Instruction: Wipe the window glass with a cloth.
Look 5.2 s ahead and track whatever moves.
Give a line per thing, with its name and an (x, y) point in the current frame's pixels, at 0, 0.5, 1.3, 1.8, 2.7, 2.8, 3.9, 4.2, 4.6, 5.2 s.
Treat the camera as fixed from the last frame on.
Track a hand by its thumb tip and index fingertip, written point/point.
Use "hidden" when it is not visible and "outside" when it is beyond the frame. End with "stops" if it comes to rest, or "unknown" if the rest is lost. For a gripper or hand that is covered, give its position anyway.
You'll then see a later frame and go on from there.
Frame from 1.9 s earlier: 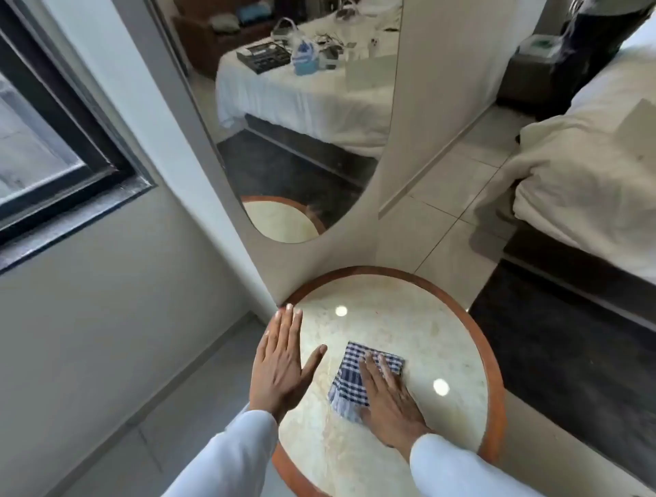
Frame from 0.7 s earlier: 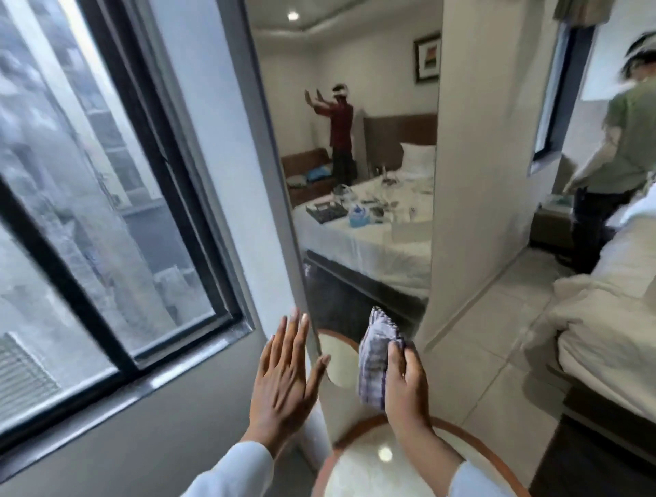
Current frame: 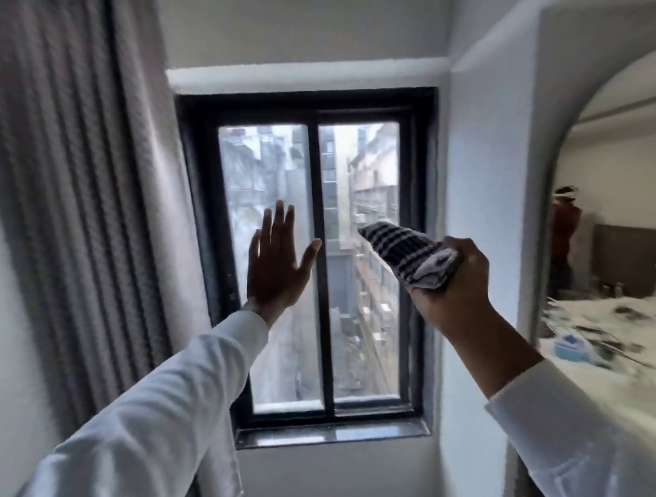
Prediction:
blue and white checkered cloth: (412, 256) (298, 253) (277, 216) (268, 285) (262, 207) (260, 223) (276, 292) (276, 180) (288, 267) (364, 216)
left hand: (314, 240)/(286, 204) (233, 211)/(218, 186) (236, 196)/(224, 178) (234, 196)/(223, 178) (228, 196)/(219, 179) (230, 196)/(220, 179) (231, 197)/(220, 178) (231, 198)/(220, 180) (234, 198)/(221, 179) (325, 195)/(316, 170)
right hand: (443, 246)/(406, 234) (312, 244)/(308, 230) (256, 233)/(272, 206) (266, 302)/(257, 282) (257, 218)/(253, 198) (255, 235)/(250, 214) (262, 298)/(257, 290) (266, 191)/(268, 173) (282, 278)/(278, 262) (361, 225)/(369, 211)

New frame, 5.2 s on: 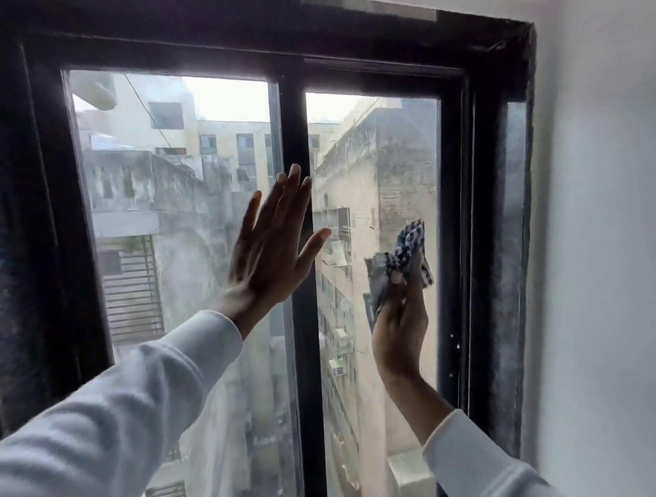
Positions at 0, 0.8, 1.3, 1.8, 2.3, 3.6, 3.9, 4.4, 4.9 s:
blue and white checkered cloth: (400, 266) (354, 357) (347, 251) (386, 218) (371, 231) (450, 232) (581, 349) outside hidden
left hand: (323, 226)/(302, 173) (316, 223)/(305, 180) (314, 222)/(305, 181) (315, 224)/(306, 181) (317, 225)/(306, 183) (396, 270)/(353, 202) (518, 371)/(445, 268) outside unknown
right hand: (395, 285)/(409, 255) (344, 387)/(331, 356) (323, 275)/(319, 244) (365, 234)/(375, 200) (350, 243)/(355, 209) (481, 251)/(469, 203) (632, 381)/(595, 291) outside unknown

